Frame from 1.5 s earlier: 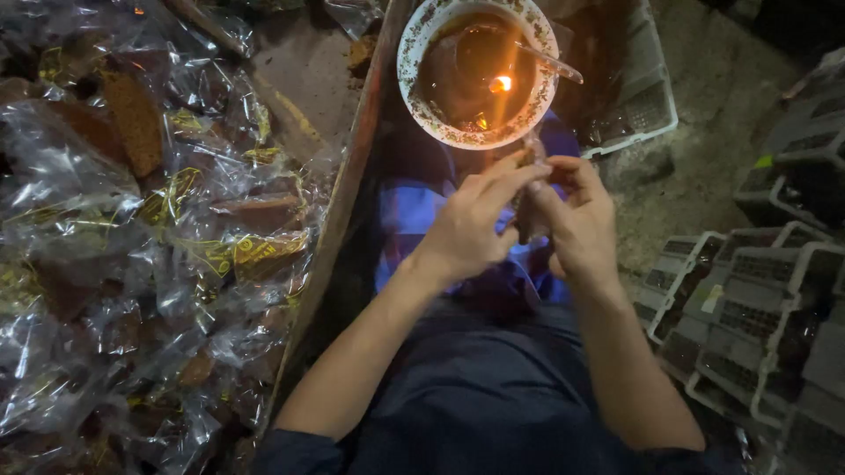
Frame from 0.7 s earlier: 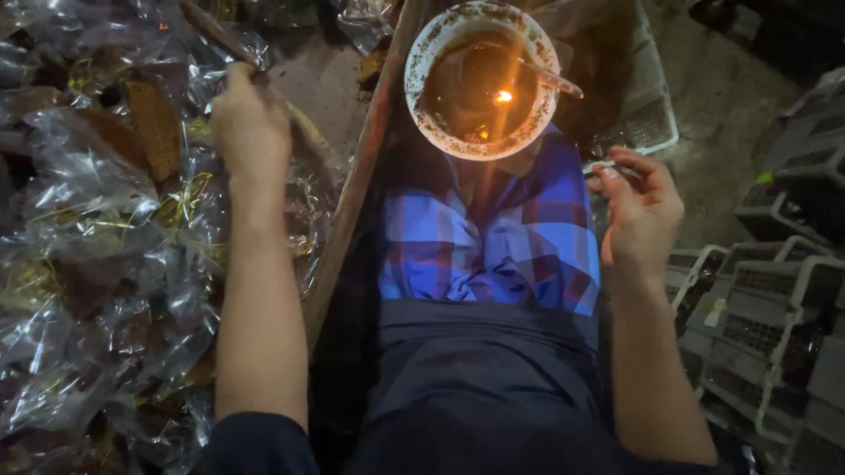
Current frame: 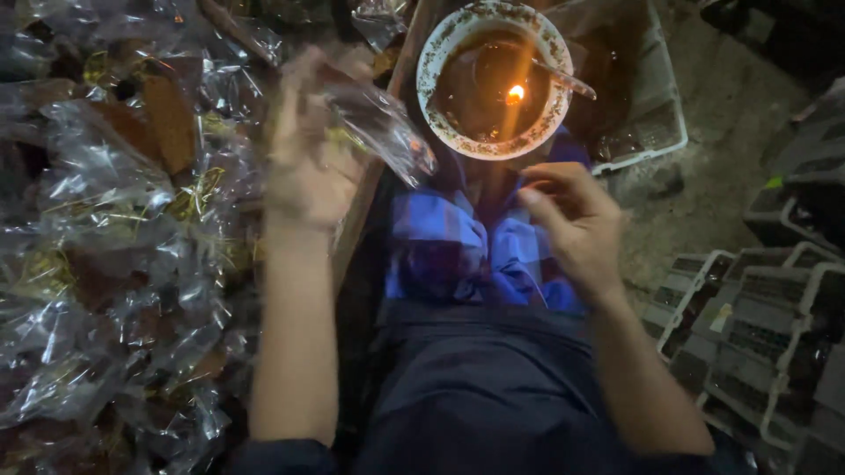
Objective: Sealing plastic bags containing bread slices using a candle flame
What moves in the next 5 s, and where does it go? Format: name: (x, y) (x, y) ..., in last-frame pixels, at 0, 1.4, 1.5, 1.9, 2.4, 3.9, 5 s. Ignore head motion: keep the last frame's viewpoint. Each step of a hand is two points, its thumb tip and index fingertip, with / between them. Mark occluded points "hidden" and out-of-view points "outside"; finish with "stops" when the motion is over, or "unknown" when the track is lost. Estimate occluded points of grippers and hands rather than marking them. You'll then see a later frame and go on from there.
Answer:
bread slice in clear plastic bag: (370, 121) (525, 217) (536, 206) (541, 178) (537, 193) (512, 185) (514, 151)
left hand: (322, 102)/(316, 48) (502, 205)/(498, 202) (498, 196)/(504, 184) (470, 212)/(501, 165) (510, 207)/(506, 174) (480, 160)/(474, 172) (512, 158)/(521, 164)
right hand: (526, 198)/(529, 176) (554, 222)/(568, 218) (577, 195)/(582, 200) (620, 160)/(655, 131) (577, 172)/(601, 144) (523, 184)/(539, 179) (664, 179)/(670, 197)

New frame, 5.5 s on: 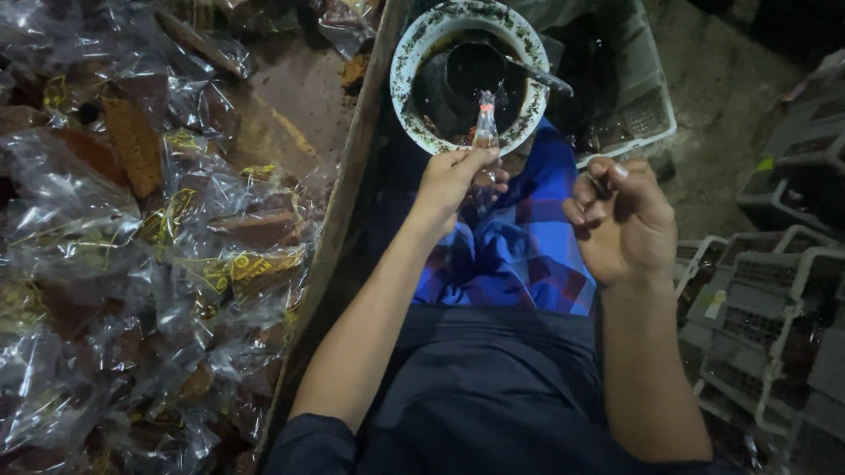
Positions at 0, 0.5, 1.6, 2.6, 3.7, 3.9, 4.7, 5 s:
bread slice in clear plastic bag: (485, 148) (505, 189) hidden hidden hidden hidden hidden hidden
bread slice in clear plastic bag: (253, 227) (253, 227) (253, 227) (258, 214) (493, 191) (492, 204) (489, 229) (493, 243)
left hand: (497, 148)/(495, 159) (517, 208)/(512, 200) (405, 139)/(402, 126) (282, 243)/(267, 197) (474, 195)/(446, 153) (476, 205)/(453, 152) (504, 234)/(501, 191) (498, 230)/(498, 228)
right hand: (620, 168)/(625, 189) (510, 180)/(516, 173) (495, 204)/(479, 204) (471, 223)/(475, 205) (501, 211)/(506, 195) (520, 219)/(545, 134) (493, 243)/(514, 256) (513, 225)/(530, 241)

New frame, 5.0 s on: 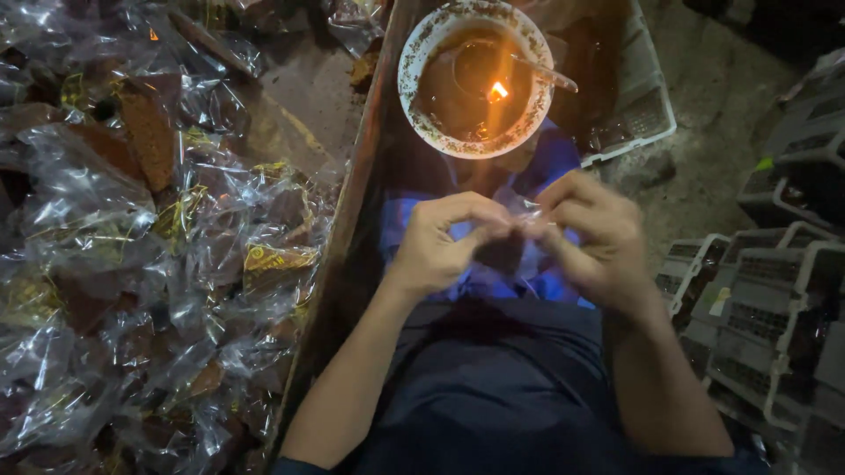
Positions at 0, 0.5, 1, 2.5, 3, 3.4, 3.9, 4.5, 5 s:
bread slice in clear plastic bag: (504, 244) (487, 282) (511, 228) (509, 190) (500, 185) (506, 191) (499, 133) (496, 141) (512, 190)
left hand: (509, 231)/(510, 228) (508, 265)/(517, 195) (480, 207)/(487, 206) (483, 181)/(475, 157) (509, 215)/(498, 194) (524, 212)/(506, 230) (519, 142)/(513, 157) (516, 154)/(511, 164) (527, 216)/(513, 165)
right hand: (526, 226)/(542, 242) (512, 247)/(531, 256) (560, 194)/(584, 202) (560, 179)/(581, 186) (616, 185)/(637, 171) (505, 214)/(540, 118) (556, 200)/(581, 143) (538, 179)/(540, 169) (523, 179)/(531, 197)

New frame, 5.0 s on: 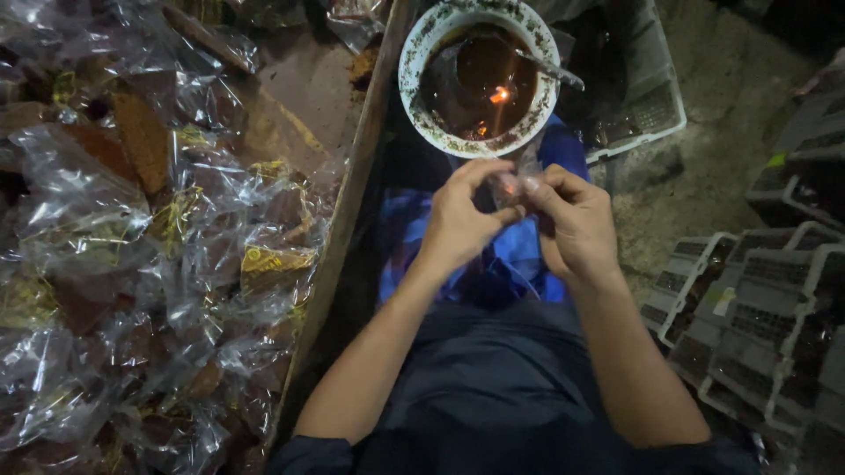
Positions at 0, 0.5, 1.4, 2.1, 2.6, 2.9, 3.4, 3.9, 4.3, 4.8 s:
bread slice in clear plastic bag: (510, 191) (528, 213) hidden hidden hidden hidden hidden hidden hidden hidden
bread slice in clear plastic bag: (275, 207) (275, 207) (267, 207) (252, 109) (437, 188) (465, 198) (489, 199) (506, 253) (501, 243) (511, 227)
left hand: (525, 216)/(511, 166) (511, 244)/(536, 175) (297, 227)/(288, 182) (276, 119)/(246, 93) (467, 188)/(439, 166) (434, 177)/(455, 170) (455, 189)/(463, 208) (496, 249)/(499, 221) (482, 199)/(496, 209) (509, 230)/(498, 229)
right hand: (521, 179)/(529, 198) (519, 214)/(521, 212) (578, 167)/(591, 156) (560, 183)/(568, 175) (456, 239)/(477, 172) (504, 190)/(500, 184) (500, 207)/(511, 181) (549, 205)/(528, 228) (515, 219)/(516, 217) (501, 261)/(535, 154)

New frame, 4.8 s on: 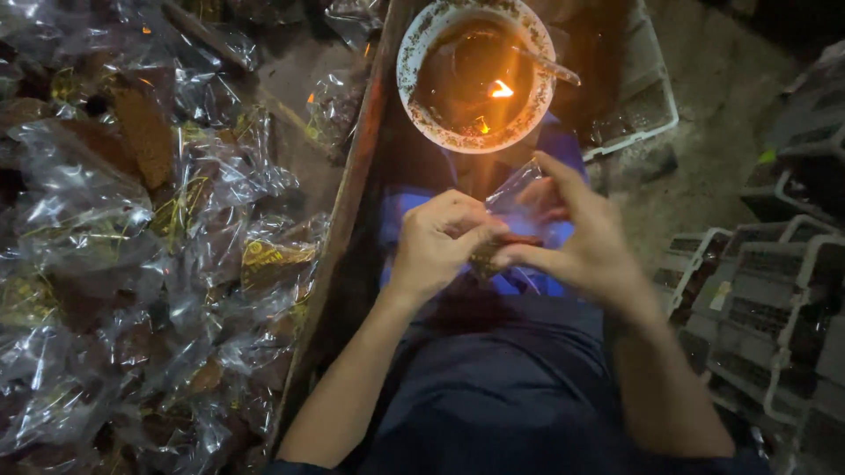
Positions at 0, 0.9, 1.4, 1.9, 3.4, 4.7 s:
bread slice in clear plastic bag: (508, 227) (535, 195) (527, 193) (503, 196) (505, 132) (512, 188)
left hand: (506, 231)/(496, 229) (493, 208)/(480, 209) (499, 202)/(505, 188) (473, 180)/(467, 189) (524, 147)/(514, 156) (525, 220)/(523, 151)
right hand: (499, 261)/(533, 154) (594, 173)/(601, 167) (540, 202)/(544, 179) (550, 183)/(571, 194) (590, 185)/(598, 149) (516, 194)/(538, 186)

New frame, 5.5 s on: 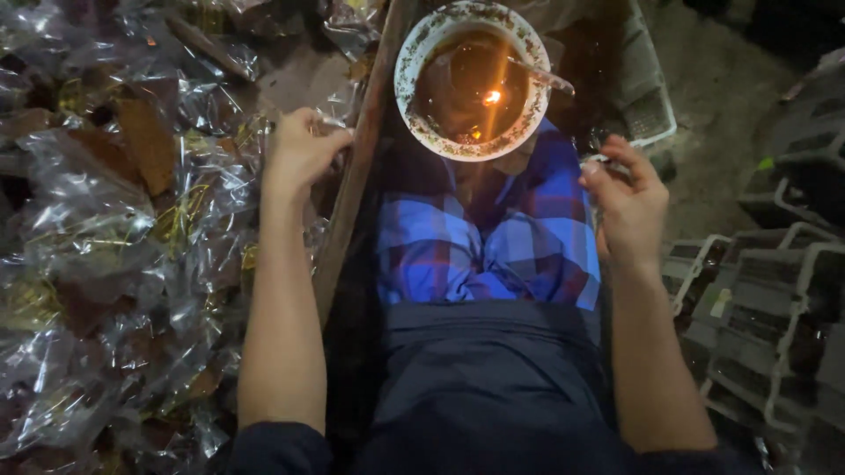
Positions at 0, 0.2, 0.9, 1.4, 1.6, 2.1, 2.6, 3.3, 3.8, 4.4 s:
bread slice in clear plastic bag: (327, 116) (314, 135) (508, 262) (512, 229) (523, 232) (525, 212) (526, 199) (488, 183) (508, 202) (495, 140)
left hand: (349, 140)/(333, 133) (334, 143)/(308, 129) (489, 197)/(540, 233) (510, 204)/(517, 207) (524, 264)/(529, 207) (489, 201)/(510, 203) (500, 198)/(489, 197) (471, 161)/(460, 172) (497, 188)/(507, 176) (512, 129)/(514, 145)
right hand: (587, 164)/(604, 152) (567, 170)/(581, 158) (562, 246)/(550, 248) (532, 222)/(537, 209) (544, 219)/(543, 231) (549, 195)/(567, 194) (550, 184)/(568, 163) (509, 202)/(528, 216) (532, 201)/(552, 223) (627, 182)/(621, 200)

